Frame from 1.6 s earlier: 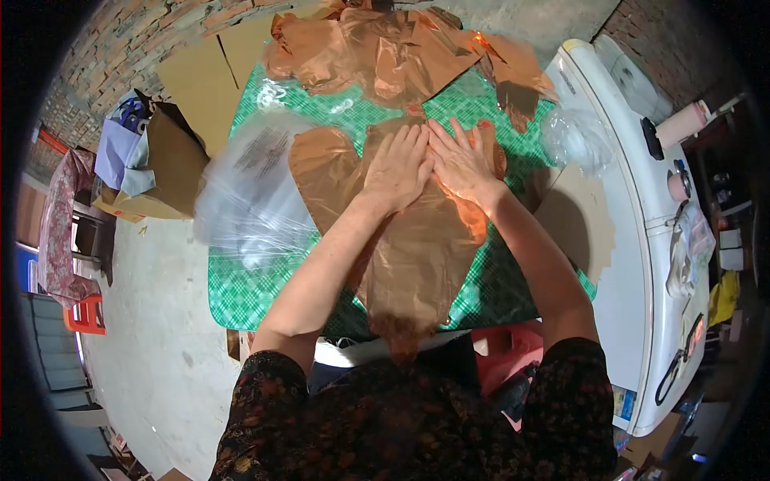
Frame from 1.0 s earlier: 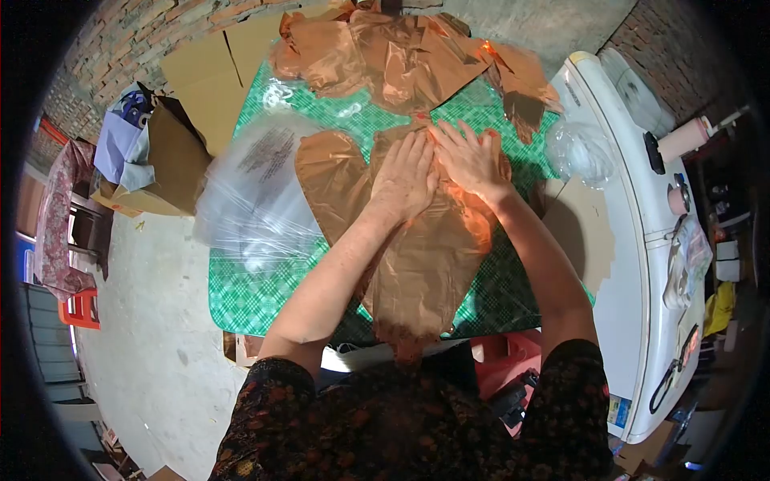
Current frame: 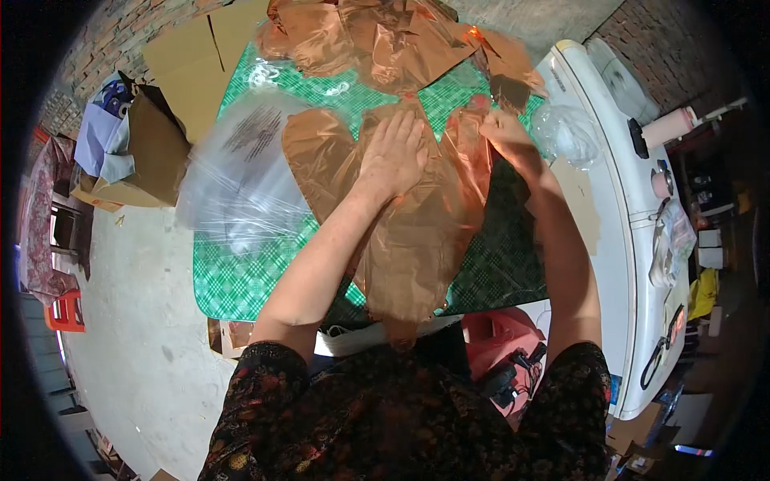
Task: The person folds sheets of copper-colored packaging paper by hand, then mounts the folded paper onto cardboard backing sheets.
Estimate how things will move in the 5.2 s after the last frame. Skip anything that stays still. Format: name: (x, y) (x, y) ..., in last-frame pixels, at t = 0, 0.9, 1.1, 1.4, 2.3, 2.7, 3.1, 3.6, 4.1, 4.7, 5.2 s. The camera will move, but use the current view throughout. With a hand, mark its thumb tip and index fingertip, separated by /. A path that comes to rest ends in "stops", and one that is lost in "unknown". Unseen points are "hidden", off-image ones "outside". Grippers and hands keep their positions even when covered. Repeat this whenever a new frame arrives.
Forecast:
left hand: (423, 148)/(417, 120) (431, 158)/(425, 120) (430, 159)/(427, 122) (427, 170)/(424, 128) (424, 162)/(429, 127) (392, 118)/(381, 103) (395, 134)/(382, 104) (380, 139)/(377, 109) (375, 140)/(376, 113) (422, 151)/(424, 123) (421, 150)/(423, 122)
right hand: (476, 124)/(478, 129) (456, 175)/(452, 149) (448, 179)/(446, 150) (443, 177)/(444, 147) (435, 175)/(437, 146) (435, 177)/(437, 148) (433, 174)/(438, 141) (427, 180)/(431, 143) (424, 183)/(425, 151) (424, 182)/(427, 153) (435, 252)/(431, 218)

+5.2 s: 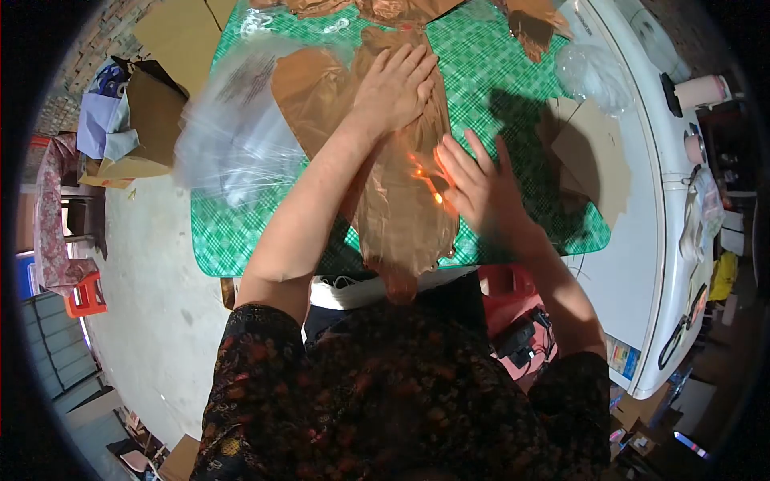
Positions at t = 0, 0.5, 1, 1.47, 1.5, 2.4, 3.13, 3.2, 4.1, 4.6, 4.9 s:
copper-colored foil sheet: (403, 166) (405, 163) (403, 158) (401, 161) (401, 161) (400, 158) (401, 160) (401, 159) (396, 156) (387, 151) (387, 153)
left hand: (431, 82)/(432, 53) (429, 83)/(431, 54) (430, 84)/(432, 54) (429, 78)/(425, 43) (429, 77)/(424, 42) (419, 77)/(420, 53) (413, 81)/(417, 58) (415, 82)/(419, 59) (419, 83)/(418, 60) (356, 71)/(357, 55) (341, 106)/(341, 86)
right hand: (449, 194)/(443, 156) (462, 215)/(454, 204) (456, 246)/(447, 216) (465, 133)/(460, 103) (461, 130)/(457, 99) (430, 132)/(423, 103) (428, 132)/(423, 105) (429, 133)/(423, 105) (406, 69)/(420, 42) (397, 78)/(408, 53) (393, 79)/(399, 59)

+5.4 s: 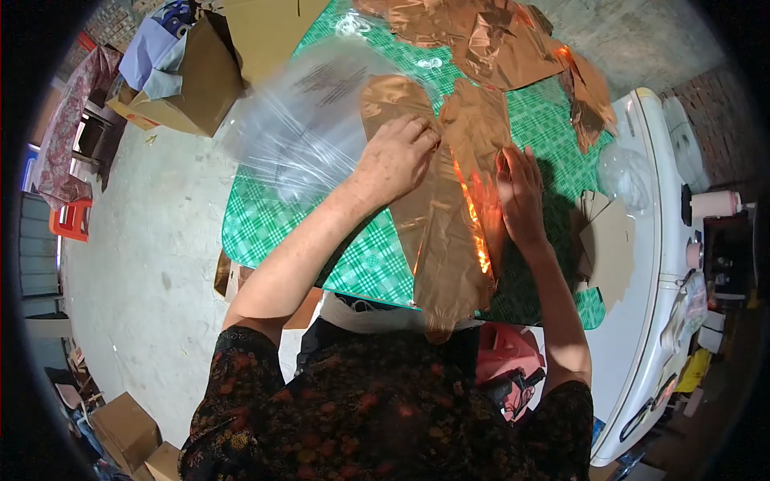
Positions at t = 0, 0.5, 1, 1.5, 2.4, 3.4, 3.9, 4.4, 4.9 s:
copper-colored foil sheet: (450, 202) (451, 202) (450, 201) (449, 199) (451, 199) (445, 204) (458, 212) (459, 209) (468, 221)
left hand: (428, 153)/(437, 133) (425, 157)/(441, 135) (424, 158)/(442, 136) (425, 158)/(445, 134) (426, 158)/(447, 138) (398, 94)/(368, 98) (440, 195)/(414, 116) (432, 187)/(429, 157) (480, 201)/(481, 147)
right hand: (502, 174)/(507, 149) (497, 179)/(504, 147) (484, 165)/(493, 133) (479, 168)/(486, 134) (468, 168)/(476, 137) (466, 166)/(476, 133) (468, 165)/(475, 137) (467, 167)/(476, 139) (470, 174)/(475, 140)

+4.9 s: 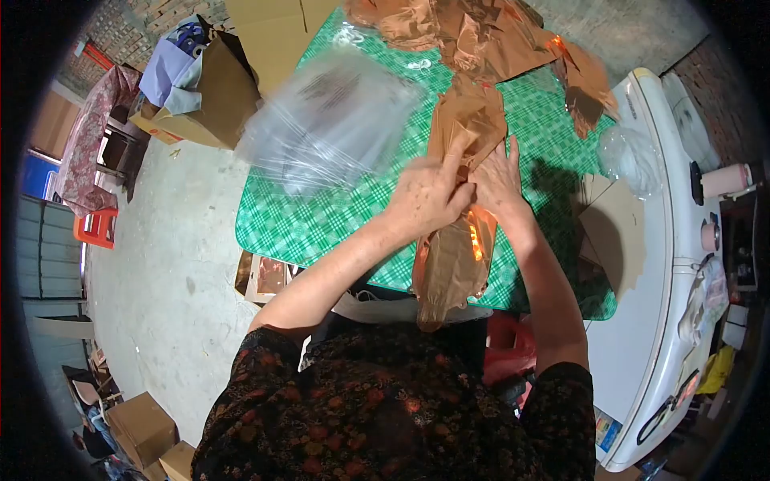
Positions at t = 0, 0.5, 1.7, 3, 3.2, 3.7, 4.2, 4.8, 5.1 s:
left hand: (465, 183)/(460, 132) (429, 155)/(432, 126) (465, 160)/(463, 121) unknown
right hand: (462, 164)/(464, 131) (457, 162)/(465, 129) (466, 161)/(464, 130) (487, 150)/(485, 139) (495, 153)/(496, 135) (499, 147)/(497, 134) (488, 114)/(491, 93) (464, 113)/(456, 107) (457, 116)/(455, 106)

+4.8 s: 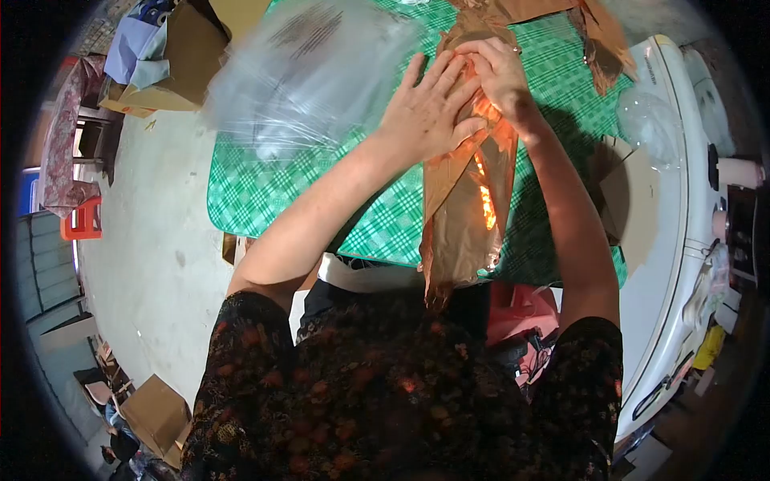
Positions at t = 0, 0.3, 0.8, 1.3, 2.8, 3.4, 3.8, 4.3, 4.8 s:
copper-colored foil sheet: (469, 159) (468, 163) (471, 158) (470, 156) (467, 157) (465, 152) (464, 141) (470, 143) (466, 136)
left hand: (481, 124)/(479, 76) (468, 150)/(480, 104) (457, 170)/(474, 122) (447, 209)/(458, 135) (468, 179)/(470, 138) (480, 191)/(495, 142) unknown
right hand: (473, 55)/(463, 48) (464, 57)/(461, 46) (461, 62)/(454, 47) (476, 95)/(467, 59) (457, 102)/(451, 63) (461, 99)/(453, 62) (478, 76)/(472, 42) (725, 257)/(742, 251) (681, 360)/(691, 356)

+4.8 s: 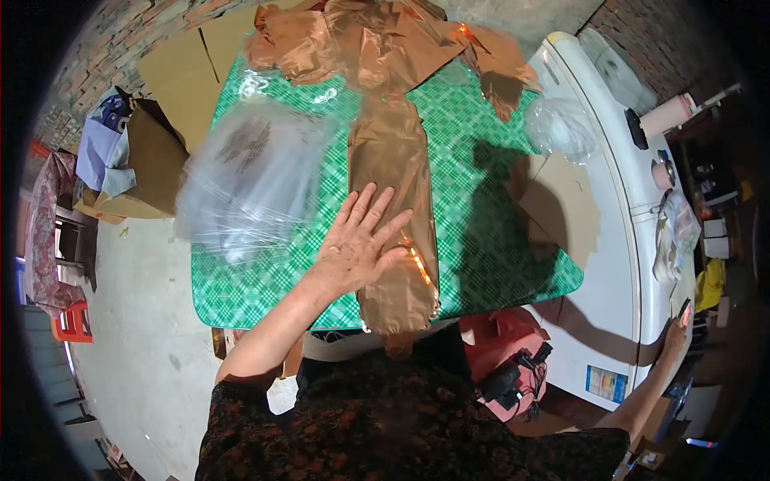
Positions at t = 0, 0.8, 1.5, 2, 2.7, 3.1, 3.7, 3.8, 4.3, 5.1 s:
right hand: (679, 312)/(689, 302) (680, 305)/(689, 305) (681, 304)/(694, 312) (682, 306)/(690, 320) (679, 315)/(692, 319) (681, 316)/(703, 303) (675, 317)/(692, 323) (673, 317)/(688, 326) (680, 309)/(689, 313) (689, 313)/(691, 315)

